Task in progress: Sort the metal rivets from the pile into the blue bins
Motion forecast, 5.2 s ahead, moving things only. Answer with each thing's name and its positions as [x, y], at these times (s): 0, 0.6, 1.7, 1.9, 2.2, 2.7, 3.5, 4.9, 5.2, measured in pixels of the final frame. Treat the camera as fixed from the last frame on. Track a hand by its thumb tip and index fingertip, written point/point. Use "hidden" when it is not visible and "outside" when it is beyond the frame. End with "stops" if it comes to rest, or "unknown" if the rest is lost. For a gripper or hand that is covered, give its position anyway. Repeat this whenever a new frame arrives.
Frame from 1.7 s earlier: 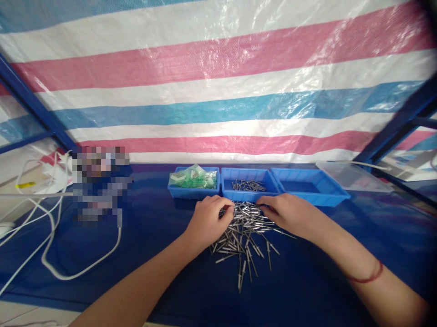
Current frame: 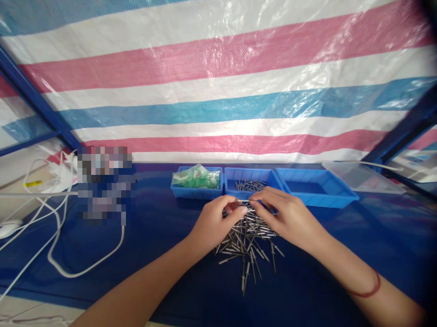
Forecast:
silver metal rivet: hidden hidden [245, 208] [245, 206] [244, 204] [258, 184] hidden hidden hidden
left hand: [244, 209]/[242, 206] [228, 205]/[236, 200] [243, 207]/[246, 210] [243, 207]/[245, 207] [242, 205]/[246, 205] [243, 208]/[244, 201] [230, 204]/[236, 192] [245, 212]/[244, 213] [240, 204]/[239, 207]
right hand: [257, 202]/[253, 205] [252, 221]/[245, 225] [247, 212]/[250, 214] [244, 213]/[249, 212] [249, 207]/[254, 214] [261, 188]/[263, 191] [229, 246]/[231, 252] [250, 209]/[245, 208] [251, 205]/[246, 206]

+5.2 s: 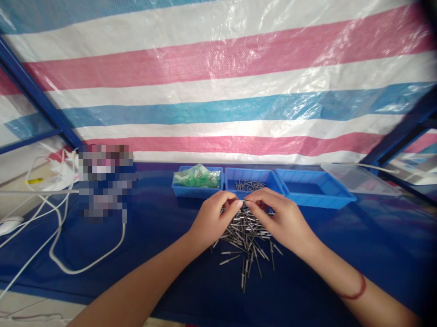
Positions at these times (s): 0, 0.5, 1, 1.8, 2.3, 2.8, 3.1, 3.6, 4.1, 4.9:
silver metal rivet: [242, 201] [257, 188] hidden hidden hidden hidden hidden hidden hidden hidden
silver metal rivet: hidden hidden hidden hidden hidden [268, 214] [252, 204] [246, 200] [246, 203] hidden
left hand: [240, 204]/[239, 207] [241, 212]/[243, 212] [243, 218]/[246, 217] [243, 219]/[246, 218] [249, 229]/[250, 220] [248, 227]/[248, 220] [247, 212]/[245, 205] [242, 203]/[240, 202] [242, 205]/[244, 206] [241, 213]/[247, 199]
right hand: [250, 204]/[245, 205] [264, 193]/[259, 194] [265, 208]/[265, 214] [257, 211]/[251, 214] [267, 218]/[257, 217] [271, 220]/[268, 221] [258, 209]/[260, 209] [250, 205]/[246, 206] [255, 205]/[254, 209] [272, 214]/[269, 222]

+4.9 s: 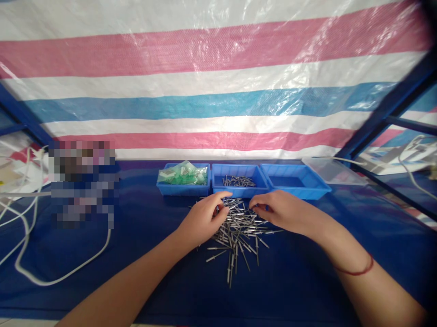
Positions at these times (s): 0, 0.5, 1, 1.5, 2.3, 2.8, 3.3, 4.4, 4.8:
silver metal rivet: hidden hidden hidden [242, 201] [230, 203] [248, 181] hidden hidden hidden
silver metal rivet: hidden hidden hidden hidden hidden hidden hidden [246, 208] [234, 202]
left hand: [227, 210]/[233, 196] [228, 212]/[234, 204] [227, 212]/[233, 212] [232, 212]/[232, 204] [227, 205]/[230, 209] [229, 210]/[232, 197] [230, 213]/[235, 205] [230, 216]/[236, 214] [235, 217]/[235, 210]
right hand: [257, 210]/[254, 218] [247, 209]/[250, 212] [250, 210]/[251, 211] [245, 207]/[246, 209] [234, 208]/[237, 210] [251, 183]/[251, 181] [256, 215]/[259, 222] [252, 210]/[254, 213] [242, 205]/[239, 207]

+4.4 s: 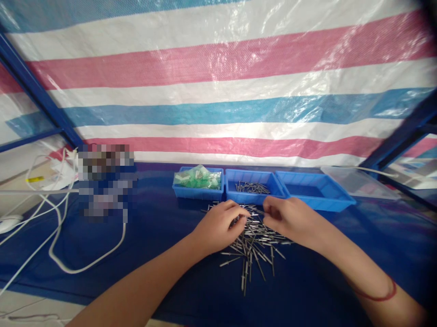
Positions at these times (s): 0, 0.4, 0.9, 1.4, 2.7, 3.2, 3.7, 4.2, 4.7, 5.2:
silver metal rivet: [262, 213] [250, 206] [246, 207] [245, 207] hidden hidden hidden hidden hidden hidden
silver metal rivet: hidden hidden hidden hidden hidden [259, 211] [253, 206] [250, 209] [250, 207] [255, 194]
left hand: [245, 220]/[251, 218] [250, 221]/[250, 214] [243, 209]/[244, 209] [243, 208]/[246, 211] [243, 215]/[252, 213] [250, 223]/[252, 214] [247, 213]/[248, 210] [245, 209]/[247, 211] [245, 211]/[247, 209] [247, 213]/[249, 199]
right hand: [268, 216]/[270, 219] [258, 210]/[255, 212] [249, 210]/[247, 212] [251, 214]/[251, 215] [277, 228]/[278, 237] [269, 213]/[264, 217] [262, 208]/[262, 209] [252, 216]/[251, 212] [255, 212]/[257, 211] [262, 201]/[261, 198]

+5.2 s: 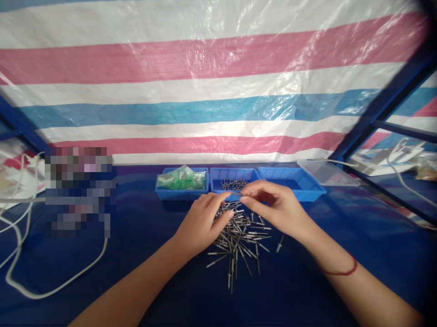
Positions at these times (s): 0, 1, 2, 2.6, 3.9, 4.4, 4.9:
silver metal rivet: hidden hidden hidden hidden hidden [230, 199] [233, 208]
pile of metal rivets: [237, 234] [237, 234] [221, 227] [228, 216] [233, 230] stops
left hand: [231, 214]/[233, 199] [217, 228]/[213, 208] [203, 241]/[207, 228] [217, 264]/[220, 220] [212, 240]/[221, 228] [231, 212]/[231, 199] [231, 213]/[230, 211]
right hand: [244, 200]/[243, 197] [244, 224]/[237, 226] [243, 222]/[236, 225] [252, 236]/[239, 215] [232, 221]/[233, 226] [234, 199]/[230, 197] [236, 206]/[233, 208]

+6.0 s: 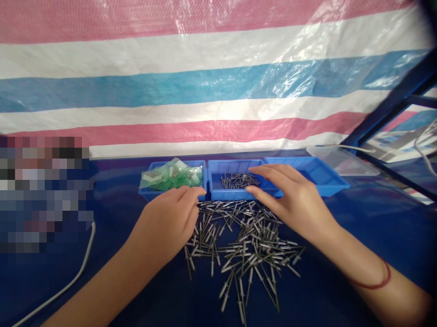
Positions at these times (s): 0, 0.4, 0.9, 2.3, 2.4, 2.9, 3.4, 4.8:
silver metal rivet: hidden hidden hidden [250, 218] [246, 217] [237, 227] [234, 231] hidden
pile of metal rivets: [242, 241] [242, 241] [240, 240] [247, 256] [247, 256] [247, 256] [247, 256] [227, 247]
left hand: [192, 202]/[203, 196] [178, 214]/[186, 211] [191, 270]/[203, 228] [244, 253]/[239, 249] [240, 244]/[237, 235] [238, 237]/[236, 237] [240, 239]/[233, 238] [288, 322]/[280, 289]
right hand: [255, 190]/[252, 178] [252, 240]/[247, 227] [283, 271]/[253, 215] [257, 224]/[256, 231] [253, 223]/[250, 227] [242, 232]/[242, 230] [241, 237]/[239, 236] [315, 265]/[289, 248]

